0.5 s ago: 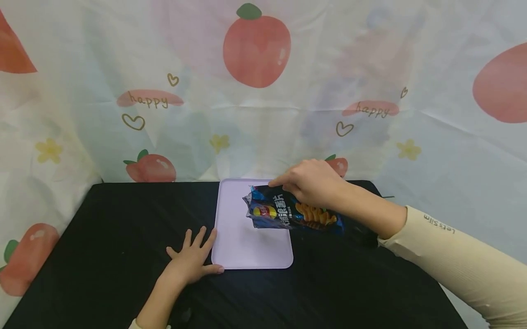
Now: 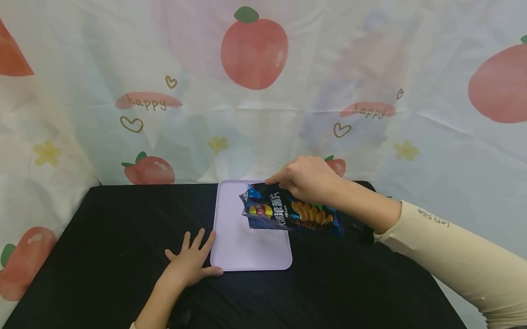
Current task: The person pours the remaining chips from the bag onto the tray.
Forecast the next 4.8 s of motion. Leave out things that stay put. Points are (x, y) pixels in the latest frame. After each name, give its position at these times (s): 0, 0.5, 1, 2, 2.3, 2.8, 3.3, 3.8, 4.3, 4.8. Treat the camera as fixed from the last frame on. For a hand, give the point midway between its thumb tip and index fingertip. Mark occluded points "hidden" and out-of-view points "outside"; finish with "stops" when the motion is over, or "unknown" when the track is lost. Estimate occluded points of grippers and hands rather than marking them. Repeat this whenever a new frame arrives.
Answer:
blue chip bag: (288, 208) (292, 206) (291, 206) (295, 209) stops

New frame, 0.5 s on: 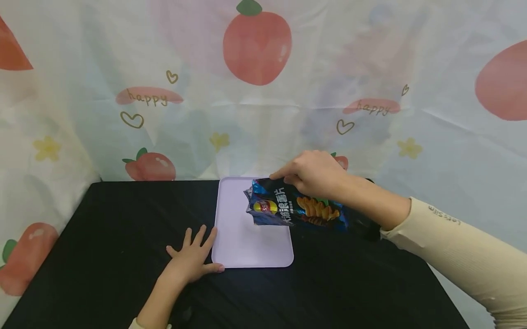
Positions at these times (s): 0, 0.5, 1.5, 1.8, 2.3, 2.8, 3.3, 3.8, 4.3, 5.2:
blue chip bag: (294, 204) (293, 204) (298, 207) (300, 205) (301, 210) (300, 206) (301, 209) (302, 209) (298, 208) (299, 217)
right hand: (286, 179) (284, 180) (286, 181) (287, 180) (289, 182) (291, 180) (288, 182) (285, 180) (283, 181) (311, 183)

